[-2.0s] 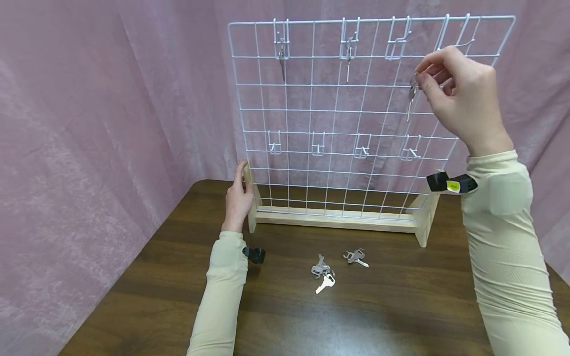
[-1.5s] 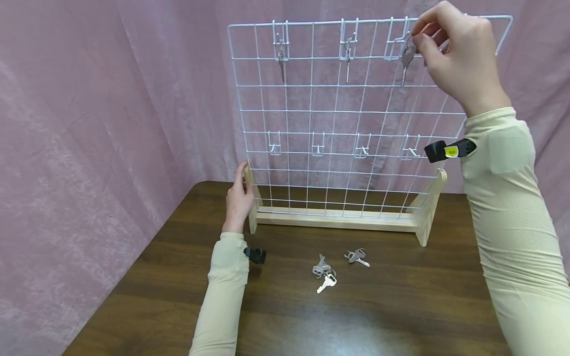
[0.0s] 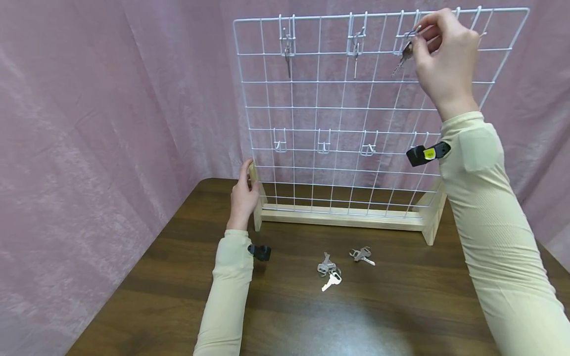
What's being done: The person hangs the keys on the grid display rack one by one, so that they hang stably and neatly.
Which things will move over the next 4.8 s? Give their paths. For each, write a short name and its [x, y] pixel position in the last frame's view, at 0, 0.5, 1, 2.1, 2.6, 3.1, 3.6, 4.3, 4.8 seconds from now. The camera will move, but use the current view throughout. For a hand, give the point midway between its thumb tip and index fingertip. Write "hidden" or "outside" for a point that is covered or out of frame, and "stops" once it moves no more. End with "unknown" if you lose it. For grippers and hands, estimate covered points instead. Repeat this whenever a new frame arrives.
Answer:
right hand: [414, 34] [411, 34] [405, 88] [357, 192] [334, 211] [326, 242] [325, 268] [326, 268] [330, 271]

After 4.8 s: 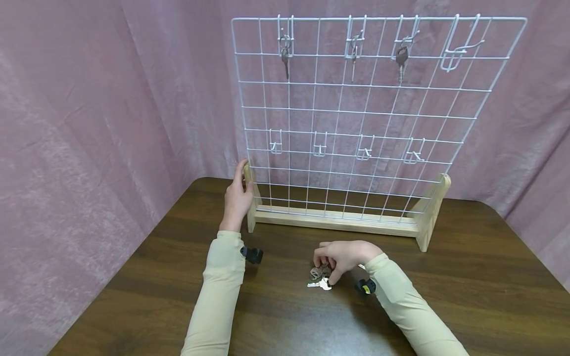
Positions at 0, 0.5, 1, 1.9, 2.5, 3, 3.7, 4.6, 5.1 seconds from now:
silver key on a ring: [322, 284] [322, 284] [326, 287] [339, 248] [347, 225] [354, 220] [361, 219] [366, 212] [397, 187]
right hand: [323, 274] [327, 273] [326, 276] [334, 239] [347, 219] [352, 212] [357, 206] [364, 199] [396, 175]

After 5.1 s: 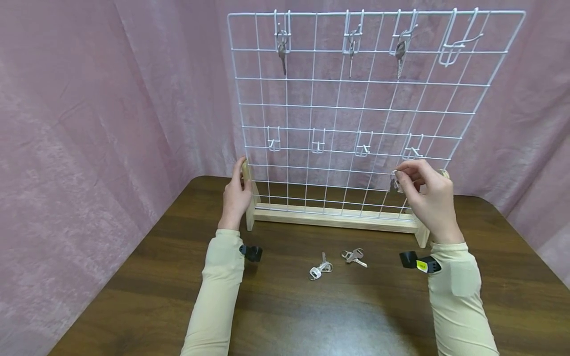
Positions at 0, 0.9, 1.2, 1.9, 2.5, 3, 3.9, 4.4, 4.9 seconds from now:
silver key on a ring: [395, 184] [450, 128] [464, 105] [478, 59] [468, 64] [458, 69] stops
right hand: [395, 171] [457, 100] [477, 71] [501, 20] [485, 28] [475, 42] [410, 158] [368, 192] [358, 205]

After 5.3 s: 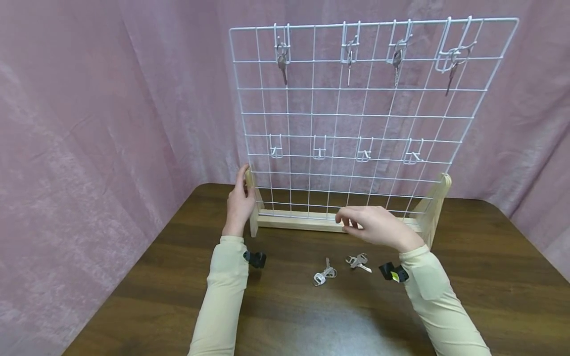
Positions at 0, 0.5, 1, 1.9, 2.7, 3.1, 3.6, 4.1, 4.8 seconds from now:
silver key on a ring: [329, 269] [329, 269] [328, 269] [325, 270] [329, 263] [332, 254] [334, 252] [332, 239] [333, 233]
right hand: [338, 225] [328, 254] [327, 267] [325, 271] [327, 256] [329, 247] [330, 244] [326, 230] [327, 224]

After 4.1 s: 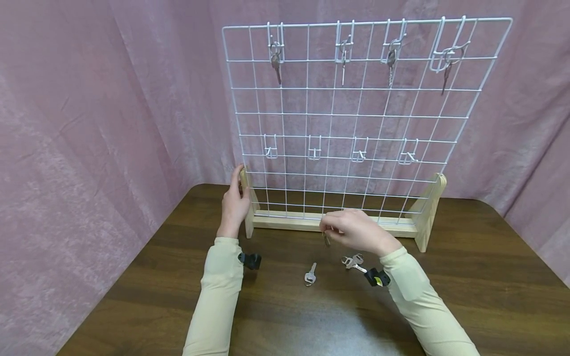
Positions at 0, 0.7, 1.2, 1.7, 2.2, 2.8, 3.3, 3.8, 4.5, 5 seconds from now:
silver key on a ring: [327, 239] [328, 234] [316, 214] [290, 181] [270, 163] stops
right hand: [321, 231] [322, 225] [312, 202] [285, 168] [266, 150] [267, 154] [273, 172] [279, 205] [296, 248] [302, 276]

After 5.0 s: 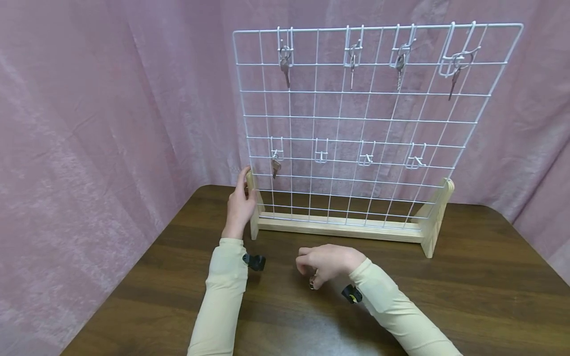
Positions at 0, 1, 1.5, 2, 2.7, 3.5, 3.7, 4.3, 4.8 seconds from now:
silver key on a ring: [314, 280] [312, 277] [315, 278] [315, 278] [316, 258] [316, 226] [317, 226] [319, 224] [317, 207]
right hand: [308, 279] [309, 283] [313, 279] [312, 273] [312, 250] [313, 216] [313, 215] [314, 212] [316, 193]

